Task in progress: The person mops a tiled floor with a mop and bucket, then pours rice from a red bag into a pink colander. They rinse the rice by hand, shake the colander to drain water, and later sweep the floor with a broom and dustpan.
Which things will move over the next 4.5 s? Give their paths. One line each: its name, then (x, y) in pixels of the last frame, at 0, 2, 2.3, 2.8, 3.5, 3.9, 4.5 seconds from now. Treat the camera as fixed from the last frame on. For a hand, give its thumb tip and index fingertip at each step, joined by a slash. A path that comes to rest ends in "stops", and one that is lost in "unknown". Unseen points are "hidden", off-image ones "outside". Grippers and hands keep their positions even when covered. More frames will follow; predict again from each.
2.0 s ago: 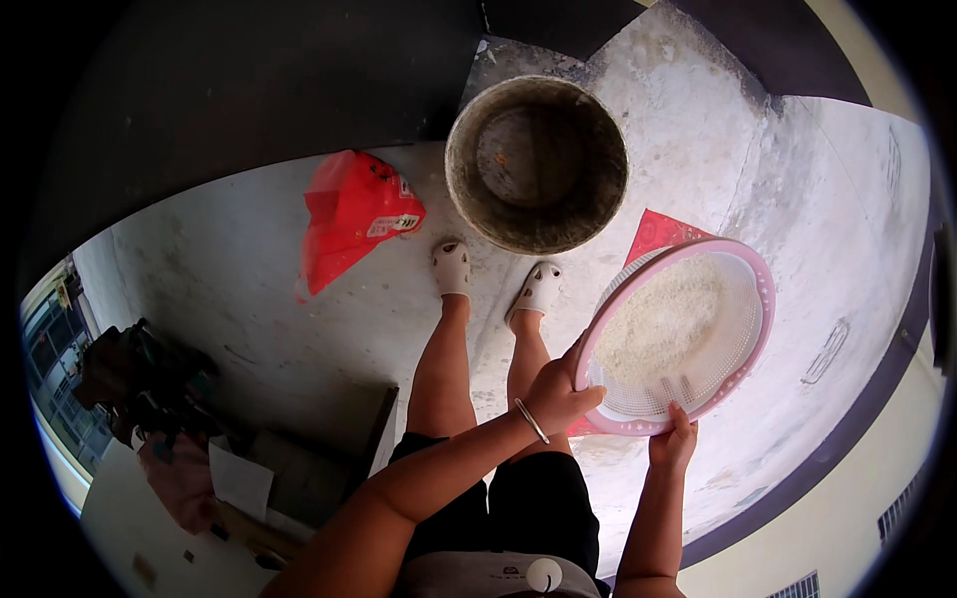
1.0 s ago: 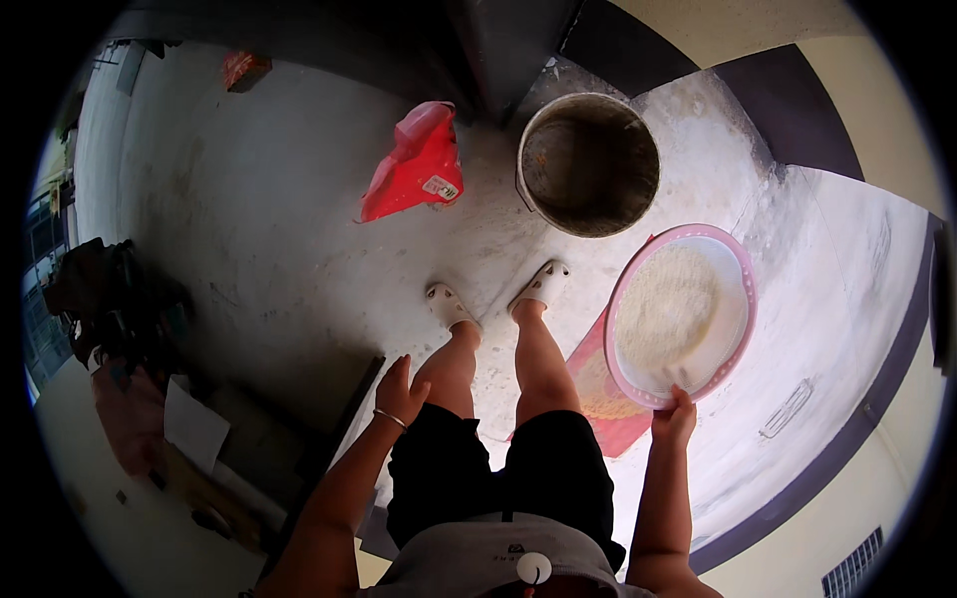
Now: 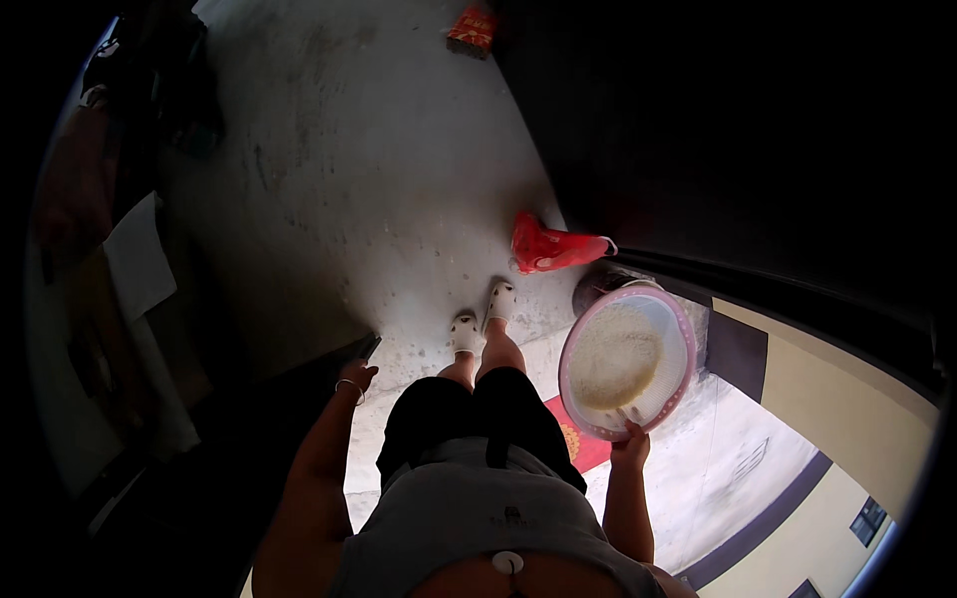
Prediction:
left hand: (380, 369)/(371, 364) (64, 276)/(65, 286) unknown

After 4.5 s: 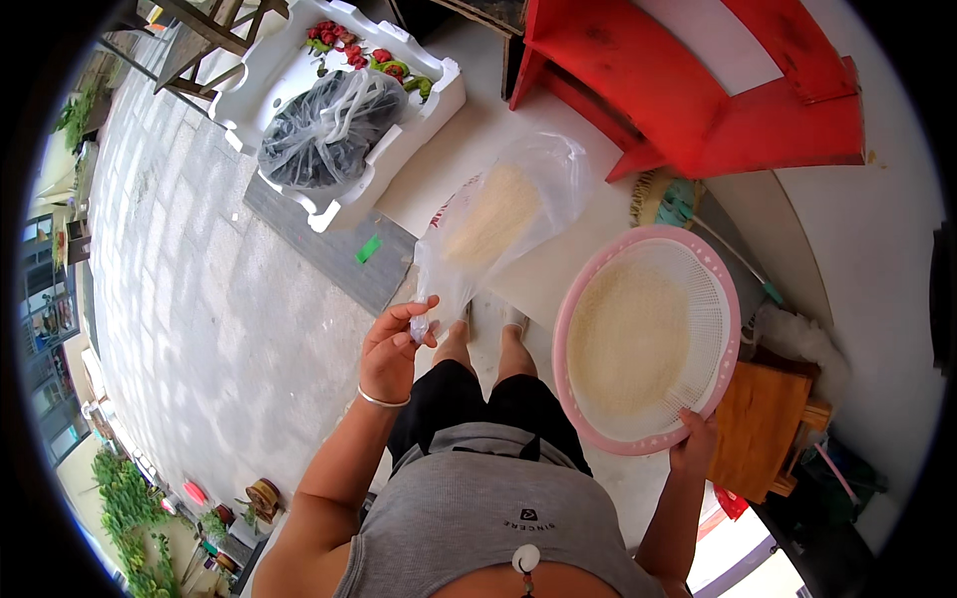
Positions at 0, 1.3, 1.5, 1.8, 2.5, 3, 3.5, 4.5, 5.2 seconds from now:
pink-rimmed white colander: (646, 341) (530, 231) (502, 216) (493, 210) (520, 202) (590, 227) (658, 317) (639, 383) (528, 510)
translucent white plastic bag: (493, 217) (466, 227) (449, 226) (446, 227) (462, 225) (485, 212) (523, 198) (503, 225) (532, 402)
left hand: (401, 337)/(420, 304) (469, 340)/(471, 293) (465, 331)/(462, 275) (456, 320)/(451, 263) (457, 308)/(457, 261) (467, 289)/(467, 244) (531, 204)/(526, 194) (481, 203)/(494, 206) (546, 454)/(561, 443)
right hand: (686, 412)/(693, 387) (568, 204)/(576, 199) (525, 192)/(542, 156) (501, 175)/(510, 129) (549, 185)/(557, 141) (652, 235)/(662, 207) (683, 366)/(689, 354) (604, 427)/(605, 430) (494, 514)/(494, 513)

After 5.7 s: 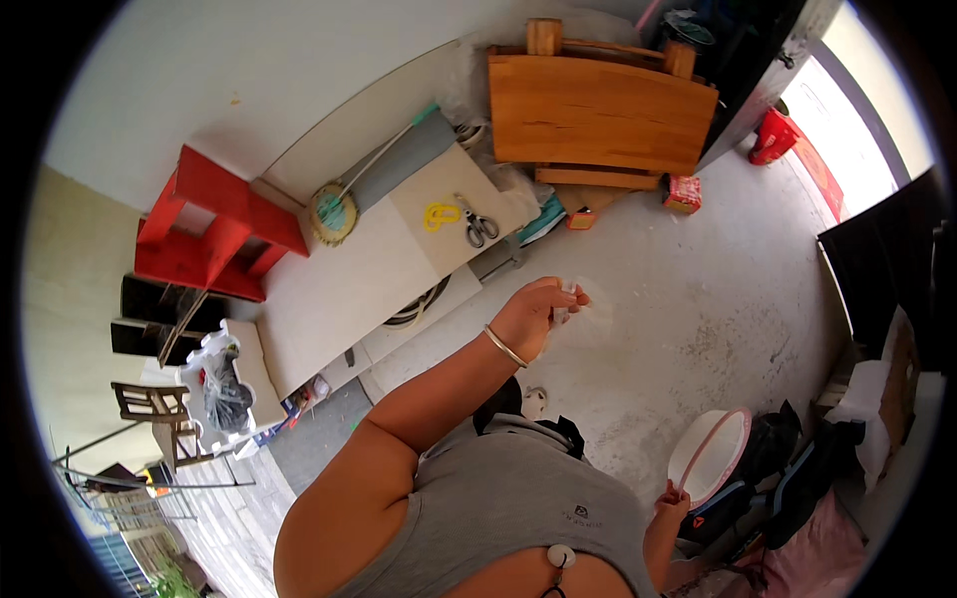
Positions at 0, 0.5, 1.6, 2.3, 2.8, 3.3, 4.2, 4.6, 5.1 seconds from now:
pink-rimmed white colander: (710, 456) (722, 497) (839, 364) (853, 328) (869, 235) (863, 197) (849, 150) (841, 140) (843, 125)
translucent white plastic bag: (583, 306) (695, 242) (770, 185) (788, 172) (789, 179) (804, 167) (816, 163) (830, 148) (842, 131)
left hand: (563, 297)/(575, 293) (689, 228)/(691, 235) (763, 167)/(763, 175) (780, 156)/(778, 159) (782, 167)/(781, 170) (800, 161)/(799, 163) (811, 155)/(811, 156) (833, 151)/(832, 153) (856, 148)/(851, 145)
right hand: (678, 487)/(676, 485) (689, 521)/(687, 520) (829, 381)/(824, 382) (851, 343)/(850, 341) (877, 254)/(874, 255) (873, 214)/(871, 215) (854, 165)/(854, 166) (847, 153)/(844, 155) (850, 140)/(846, 138)

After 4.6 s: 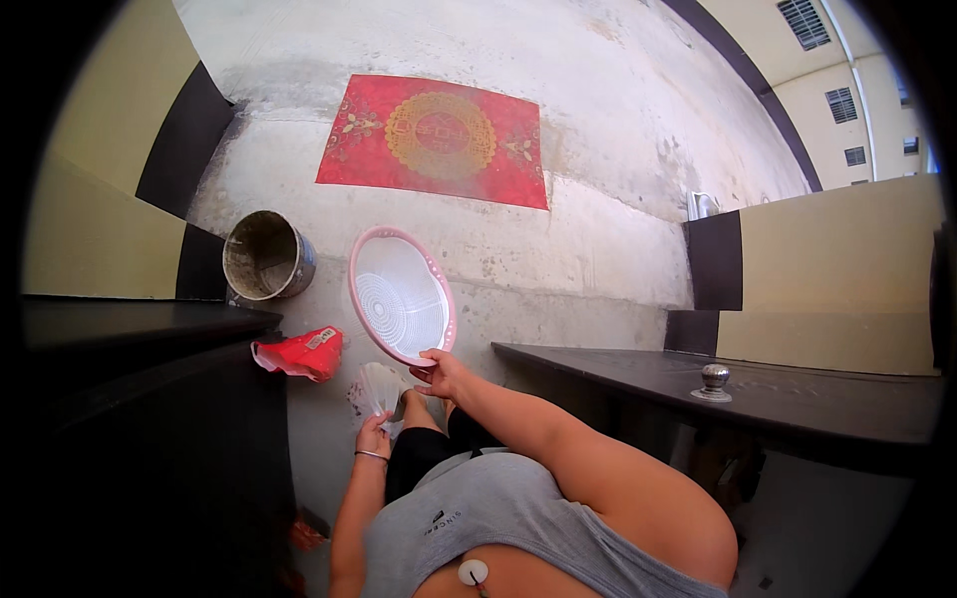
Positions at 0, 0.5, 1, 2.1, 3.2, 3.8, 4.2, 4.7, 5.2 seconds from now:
pink-rimmed white colander: (401, 296) (386, 232) (438, 182) (508, 97) (362, 15) (250, 53) (214, 94) (292, 68) (295, 73)
translucent white plastic bag: (377, 393) (382, 322) (417, 266) (492, 179) (385, 66) (289, 90) (261, 102) (234, 116) (234, 116)
red bag with white label: (302, 354) (302, 354) (302, 354) (325, 366) (364, 232) (331, 181) (278, 143) (254, 132) (249, 126)
left hand: (383, 415)/(385, 410) (439, 341)/(421, 338) (387, 321)/(373, 311) (339, 399)/(345, 406) (402, 259)/(409, 258) (371, 201)/(373, 203) (304, 156)/(302, 153) (277, 137)/(276, 135) (284, 116)/(289, 120)
right hand: (423, 353)/(422, 354) (420, 293)/(407, 295) (462, 236)/(451, 232) (558, 138)/(556, 142) (396, 33)/(394, 38) (277, 60)/(277, 63) (241, 91)/(241, 97) (319, 71)/(318, 72) (321, 78)/(330, 83)

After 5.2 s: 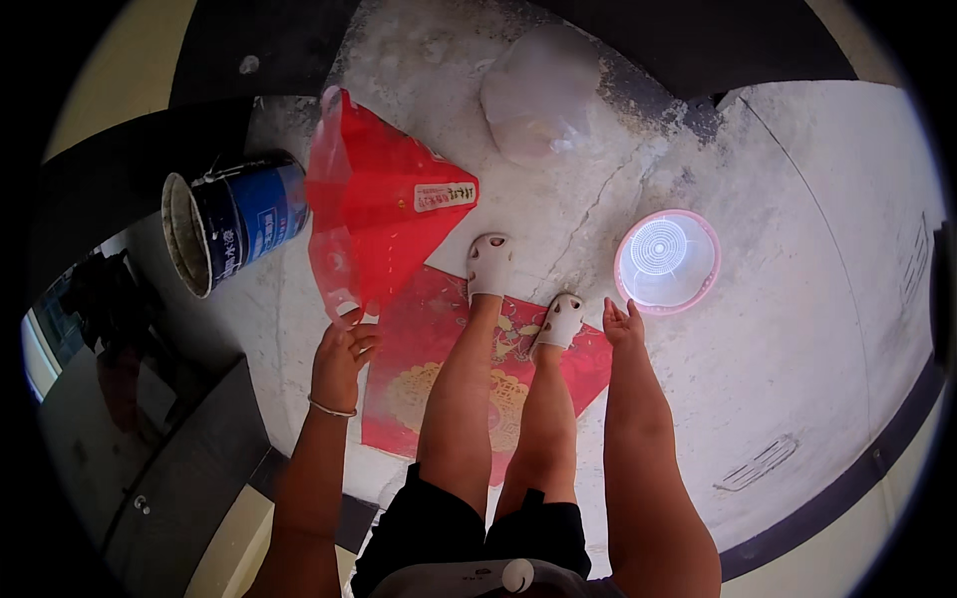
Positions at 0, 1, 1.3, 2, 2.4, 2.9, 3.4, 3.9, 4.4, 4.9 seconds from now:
red bag with white label: (377, 202) (321, 226) stops
dirty blue and black bucket: (233, 223) (233, 223) (227, 209) (249, 203) (288, 140) (328, 47) (373, 19) stops
left hand: (344, 326)/(360, 317) (364, 451)/(337, 423) (363, 451)/(344, 425) (368, 461)/(350, 431) (377, 461)/(356, 431) (381, 463)/(361, 436) (375, 462)/(358, 433) (364, 448)/(351, 421) (242, 437)/(221, 359) unknown
right hand: (631, 299)/(614, 304) (263, 274)/(269, 268) (217, 199)/(231, 198) (263, 215)/(273, 209) (335, 188)/(338, 173) (360, 121)/(371, 107) (423, 65)/(427, 53) (300, 344)/(313, 354) (286, 357)/(325, 363) (426, 357)/(448, 364)

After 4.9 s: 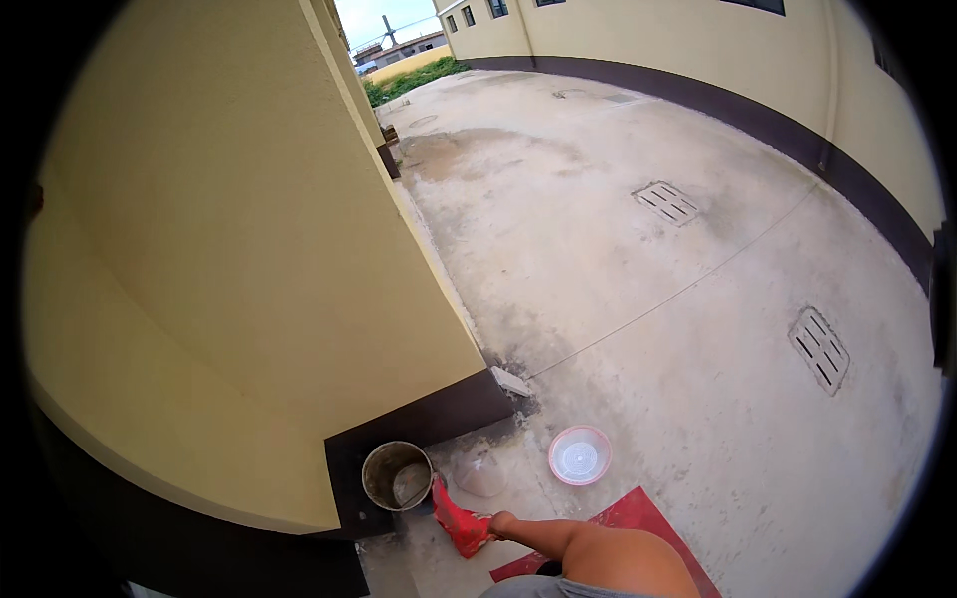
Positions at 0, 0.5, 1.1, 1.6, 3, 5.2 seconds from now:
left hand: (454, 487)/(438, 477) (421, 517)/(410, 507) (431, 510)/(421, 499) outside unknown
right hand: (491, 537)/(499, 532) (437, 563)/(434, 556) (474, 560)/(476, 551) (472, 592)/(463, 587) outside unknown

